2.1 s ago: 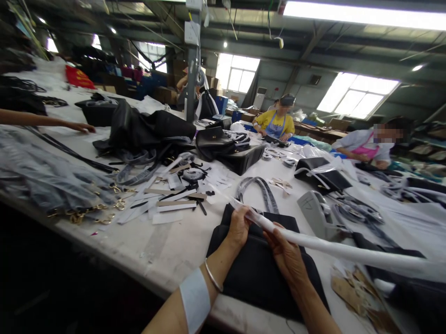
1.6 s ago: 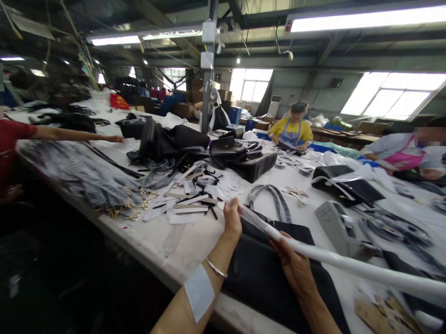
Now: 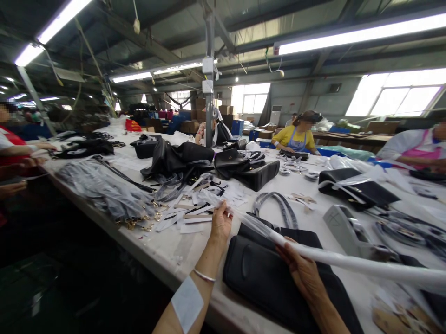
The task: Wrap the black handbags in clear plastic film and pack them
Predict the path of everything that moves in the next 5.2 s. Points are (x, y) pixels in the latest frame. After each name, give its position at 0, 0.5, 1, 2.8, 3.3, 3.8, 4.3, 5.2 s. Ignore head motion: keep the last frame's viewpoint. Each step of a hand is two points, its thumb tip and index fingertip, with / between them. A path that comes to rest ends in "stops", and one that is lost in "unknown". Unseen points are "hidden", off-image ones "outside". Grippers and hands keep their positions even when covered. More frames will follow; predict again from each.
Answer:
clear plastic film strip with white roll: (317, 254) (306, 252) (300, 251) (308, 246) (311, 247) (314, 253) (328, 256) (310, 251)
left hand: (227, 201)/(223, 203) (207, 194)/(207, 195) (204, 199)/(196, 202) unknown

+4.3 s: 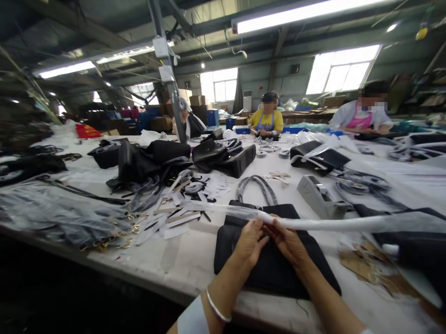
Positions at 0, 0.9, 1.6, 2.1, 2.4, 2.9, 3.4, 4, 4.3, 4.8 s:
clear plastic film strip with white roll: (303, 225) (289, 224) (294, 220) (250, 222) (254, 223) (261, 226) (260, 228) (261, 221) (261, 225) (261, 225)
left hand: (262, 219)/(263, 219) (188, 206)/(189, 203) (269, 216)/(267, 219) (223, 218)/(219, 217) (253, 226)/(256, 219) (253, 227)/(257, 223) (252, 227)/(257, 220) (247, 223)/(252, 218) (252, 224)/(250, 222) (259, 233)/(255, 226)
right hand: (275, 221)/(272, 217) (270, 222)/(268, 217) (272, 221)/(267, 218) (281, 215)/(276, 214) (281, 214)/(277, 215) (346, 211)/(334, 211) unknown

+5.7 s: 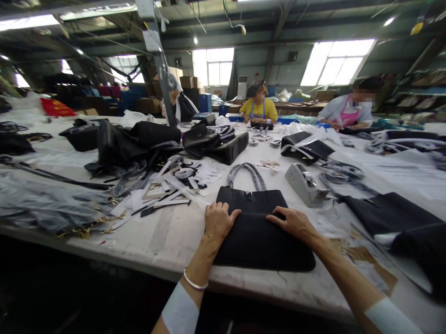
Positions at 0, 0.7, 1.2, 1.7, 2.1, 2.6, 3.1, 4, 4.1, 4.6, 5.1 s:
black handbag with wrapped handles: (256, 232) (258, 232) (258, 231) (257, 231) (256, 232) (253, 235) (254, 231) (252, 215) (254, 217) (254, 211) (251, 213)
clear plastic film strip with white roll: (199, 209) (191, 217) (188, 222) (189, 224) (187, 224) (351, 248) (349, 242) (328, 217) stops
left hand: (239, 210)/(228, 211) (231, 208)/(221, 211) (232, 206)/(224, 213) (234, 208)/(228, 212) (233, 210)/(227, 212) (223, 223)/(229, 224) (206, 237)/(227, 222) (220, 201)/(216, 191) (227, 201)/(233, 190) (255, 214)/(254, 199) (264, 211)/(270, 198)
right hand: (268, 216)/(273, 217) (285, 211)/(286, 217) (289, 214)/(290, 217) (284, 215)/(289, 222) (284, 219)/(293, 228) (295, 227)/(286, 226) (317, 276)/(292, 232) (286, 211)/(294, 223) (284, 212)/(291, 224) (261, 199)/(259, 186) (260, 204)/(257, 195)

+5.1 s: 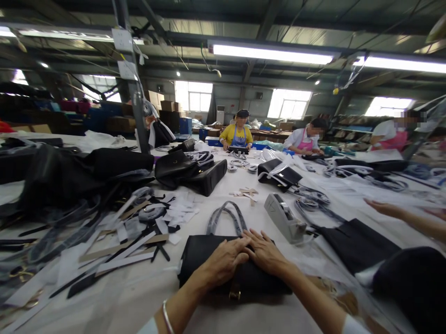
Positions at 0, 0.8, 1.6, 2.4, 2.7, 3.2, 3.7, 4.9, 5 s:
clear plastic film strip with white roll: (314, 264) (317, 271) (292, 240) (253, 265) (252, 265) (231, 261) (225, 264) (234, 270) (241, 269)
left hand: (251, 265)/(255, 244) (250, 270)/(253, 253) (252, 273)/(253, 255) (231, 235)/(232, 238) (240, 259)/(239, 241) (205, 256)/(208, 262) (204, 266)/(204, 272) (182, 290)/(191, 294) (172, 315)/(178, 304)
right hand: (245, 249)/(241, 236) (297, 262)/(294, 264) (277, 241)/(270, 232) (238, 263)/(231, 242) (242, 261)/(231, 240) (237, 266)/(236, 239) (239, 279)/(231, 267) (206, 283)/(199, 262) (207, 283)/(197, 263)

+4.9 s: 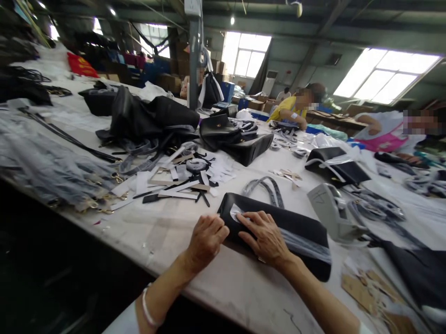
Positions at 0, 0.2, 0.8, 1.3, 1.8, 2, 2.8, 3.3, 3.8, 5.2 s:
clear plastic film strip with white roll: (279, 235) (286, 237) (287, 238) (286, 235) (289, 238) (287, 234) (291, 231) (276, 230) (259, 229) (274, 224)
left hand: (223, 230)/(229, 235) (212, 242)/(217, 237) (219, 214)/(216, 217) (219, 231)/(219, 231) (228, 215)/(230, 218) (251, 229)/(245, 233) (264, 226)/(246, 232) (239, 214)/(241, 212) (236, 217)/(233, 218) (249, 226)/(251, 228)
right hand: (241, 233)/(236, 215) (242, 233)/(236, 215) (242, 241)/(235, 219) (243, 241)/(236, 219) (243, 241)/(235, 219) (244, 238)/(234, 221) (256, 220)/(245, 215) (258, 221)/(246, 217) (259, 223)/(251, 224) (274, 223)/(276, 229)

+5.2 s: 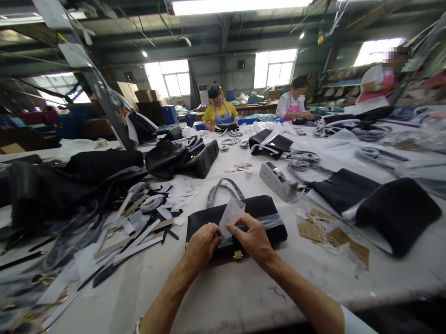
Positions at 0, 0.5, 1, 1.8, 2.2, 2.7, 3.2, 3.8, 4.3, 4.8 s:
clear plastic film strip with white roll: (233, 223) (234, 225) (244, 230) (246, 228) (246, 230) (254, 225) (248, 228) (252, 225) stops
left hand: (217, 237)/(220, 238) (217, 238)/(220, 228) (219, 238)/(226, 234) (219, 242)/(230, 229) (226, 240)/(229, 240) (242, 233)/(252, 230) (248, 236)/(253, 232) (246, 236)/(257, 231) (249, 235)/(257, 231) (250, 234)/(257, 230)
right hand: (229, 224)/(233, 228) (237, 211)/(238, 215) (260, 223)/(259, 225) (265, 218)/(267, 223) (265, 221)/(268, 222) (269, 217)/(272, 217) (255, 248)/(250, 223) (264, 245)/(258, 220) (296, 175)/(296, 180) (286, 172)/(288, 176)

